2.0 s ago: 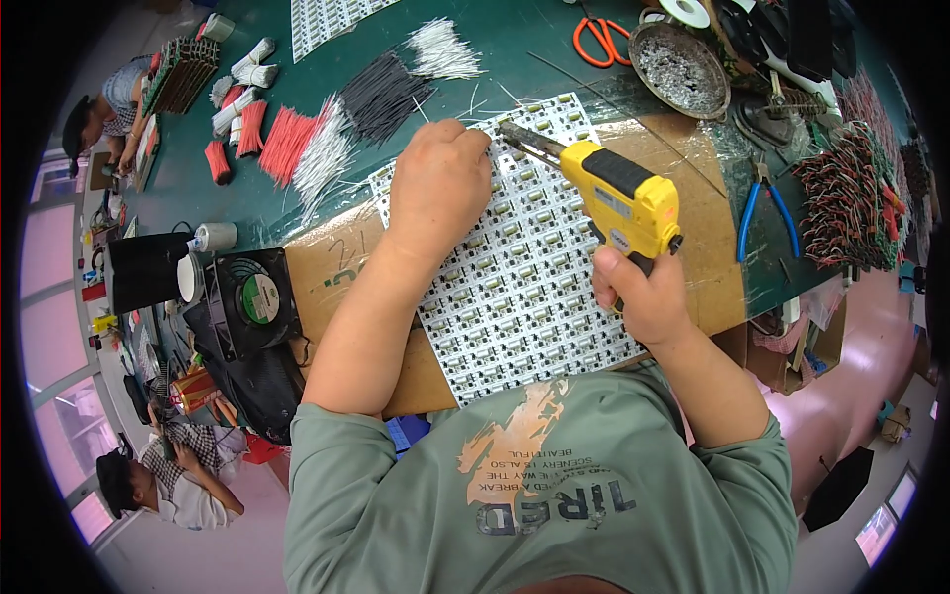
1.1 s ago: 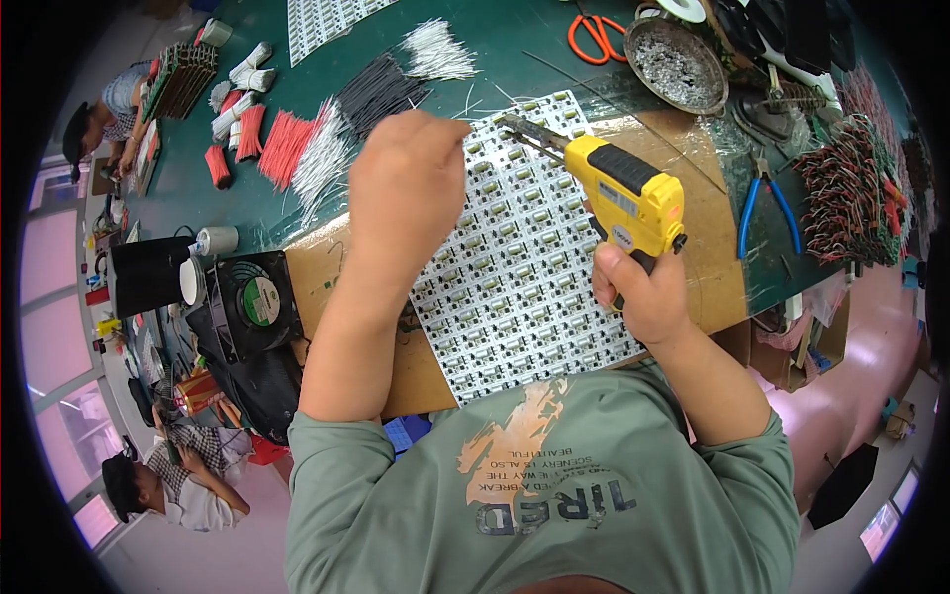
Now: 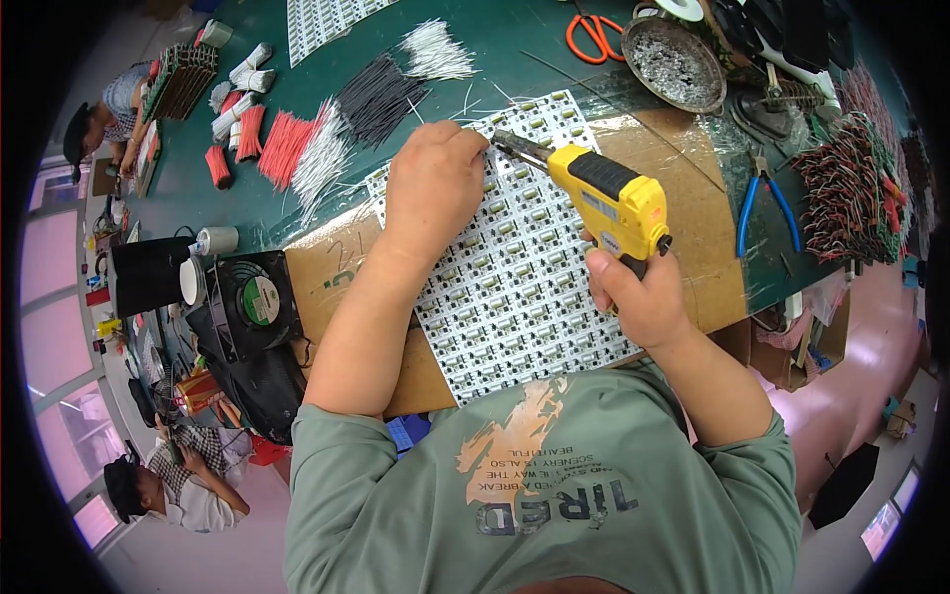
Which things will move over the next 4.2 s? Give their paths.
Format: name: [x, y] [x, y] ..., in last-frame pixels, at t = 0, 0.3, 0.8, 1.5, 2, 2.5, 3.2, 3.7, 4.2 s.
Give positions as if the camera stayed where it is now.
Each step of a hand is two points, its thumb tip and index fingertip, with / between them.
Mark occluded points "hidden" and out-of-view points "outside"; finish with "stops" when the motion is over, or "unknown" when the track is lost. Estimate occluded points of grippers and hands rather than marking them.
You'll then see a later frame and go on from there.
yellow soldering gun: [612, 199] [612, 200] [622, 198] [652, 174] [676, 150] [653, 157] [649, 183] stops
short white wire: hidden hidden hidden [532, 168] [573, 209] [590, 198] [510, 136] [516, 132] [518, 131]
left hand: [473, 152]/[480, 146] [474, 152]/[480, 146] [472, 153]/[479, 146] [533, 199]/[543, 155] [548, 224]/[558, 202] [574, 209]/[577, 197] [497, 140]/[500, 131] stops
right hand: [589, 259]/[586, 237] [589, 259]/[585, 235] [596, 256]/[590, 244] [594, 237]/[595, 223] [613, 205]/[616, 202] [595, 208]/[594, 211] [621, 252]/[617, 239] [620, 247]/[618, 230] [621, 242]/[617, 224]

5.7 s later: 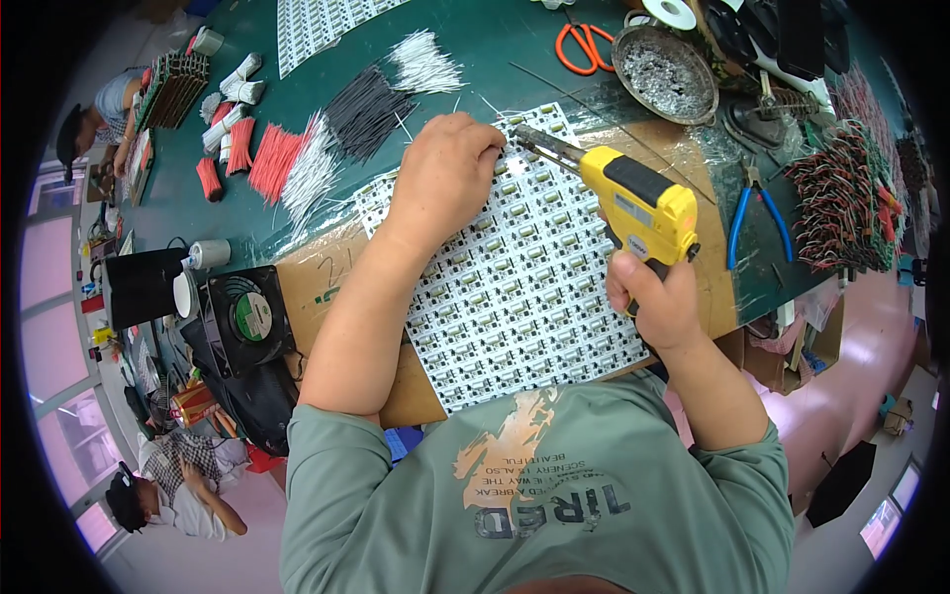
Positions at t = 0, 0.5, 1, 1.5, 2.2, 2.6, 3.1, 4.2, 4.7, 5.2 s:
yellow soldering gun: [640, 200] [646, 206] [642, 205] [641, 203] [652, 203] [661, 200] [653, 190] [767, 207] [742, 188] [735, 178]
left hand: [489, 150]/[494, 142] [489, 152]/[494, 144] [492, 157]/[497, 149] [492, 155]/[496, 149] [486, 163]/[487, 165] [491, 157]/[495, 151] [495, 151]/[496, 146] [495, 152]/[494, 147] [453, 109]/[444, 103] [446, 117]/[473, 93]
right hand: [613, 258]/[605, 241] [619, 265]/[613, 239] [618, 263]/[607, 241] [616, 262]/[608, 242] [631, 257]/[611, 222] [640, 253]/[624, 218] [636, 243]/[616, 230] [716, 240]/[711, 192] [709, 221]/[705, 181] [706, 215]/[694, 180]

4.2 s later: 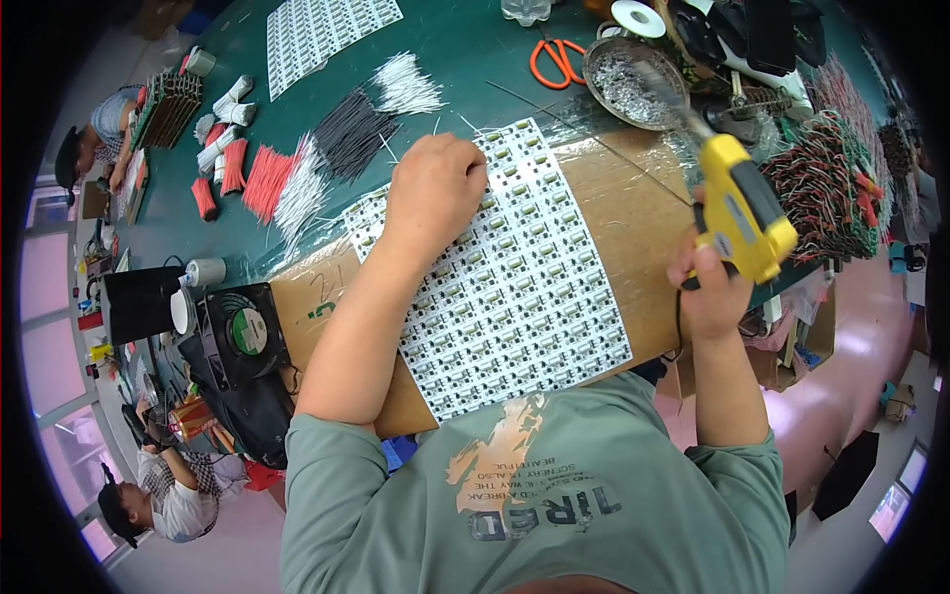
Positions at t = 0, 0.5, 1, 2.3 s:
yellow soldering gun: [741, 205] [717, 189] [710, 181] [710, 178]
left hand: [476, 169]/[475, 164] [435, 129]/[426, 124] [429, 137]/[454, 113] [459, 132]/[459, 127]
right hand: [691, 241]/[685, 196] [685, 224]/[681, 185] [681, 218]/[669, 185] [682, 214]/[672, 182]

